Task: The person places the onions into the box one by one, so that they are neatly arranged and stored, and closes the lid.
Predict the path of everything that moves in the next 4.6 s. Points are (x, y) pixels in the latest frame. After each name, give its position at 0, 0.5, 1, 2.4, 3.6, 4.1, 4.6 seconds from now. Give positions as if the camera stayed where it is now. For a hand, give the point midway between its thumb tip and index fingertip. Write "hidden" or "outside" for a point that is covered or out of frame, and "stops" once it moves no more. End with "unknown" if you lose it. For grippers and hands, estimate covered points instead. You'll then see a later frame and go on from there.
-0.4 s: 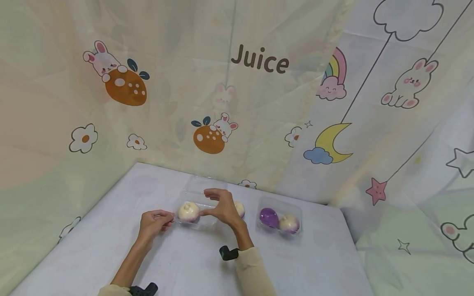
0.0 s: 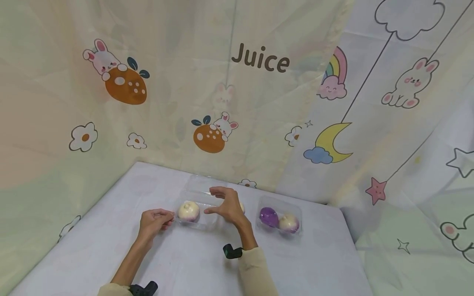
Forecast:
right hand: (207, 202) (217, 200) (224, 201) (233, 206) (236, 211) stops

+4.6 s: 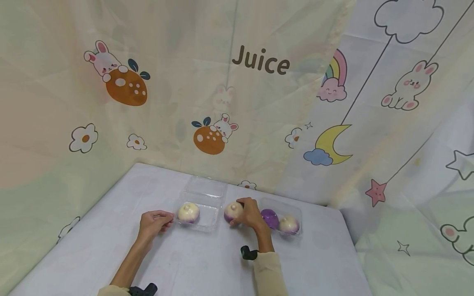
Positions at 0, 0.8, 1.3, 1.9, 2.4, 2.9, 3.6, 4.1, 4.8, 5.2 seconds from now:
white and purple onion: (233, 213) (234, 211) (235, 210) (235, 207) (234, 207) (234, 207) (232, 206) (229, 207) (226, 205) (223, 206)
right hand: (235, 213) (234, 211) (235, 210) (234, 207) (233, 208) (233, 207) (231, 207) (228, 207) (224, 206) (221, 207)

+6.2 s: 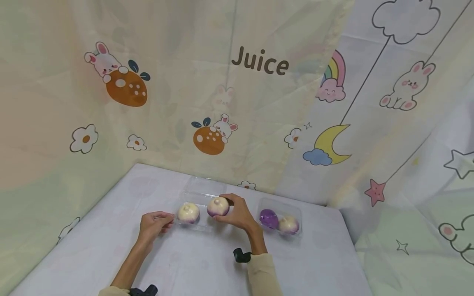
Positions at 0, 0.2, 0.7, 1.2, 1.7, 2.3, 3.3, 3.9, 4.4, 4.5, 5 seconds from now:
white and purple onion: (218, 207) (217, 207) (216, 208) (214, 209) (214, 209) (212, 210) (210, 210) stops
right hand: (217, 209) (217, 209) (215, 210) (213, 211) (212, 211) (211, 212) (208, 213) (206, 216) stops

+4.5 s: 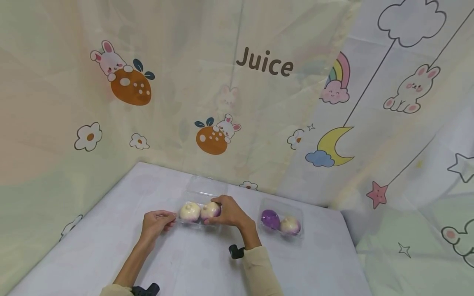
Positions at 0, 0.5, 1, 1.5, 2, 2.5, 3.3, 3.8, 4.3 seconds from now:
right hand: (207, 217) (208, 216) (208, 217) (207, 217) (208, 215) (208, 213) (212, 204) (216, 196) (226, 192)

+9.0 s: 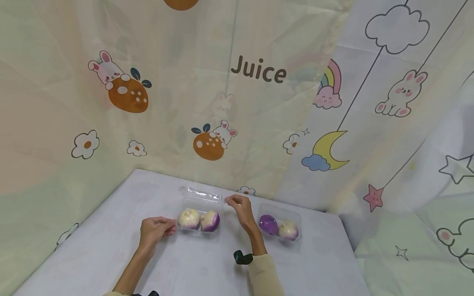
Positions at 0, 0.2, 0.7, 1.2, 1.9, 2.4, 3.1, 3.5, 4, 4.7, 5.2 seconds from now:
right hand: (228, 201) (227, 202) (226, 203) (225, 205) (224, 209) (223, 212) (223, 214) (223, 214) (223, 214) (224, 214) (227, 213)

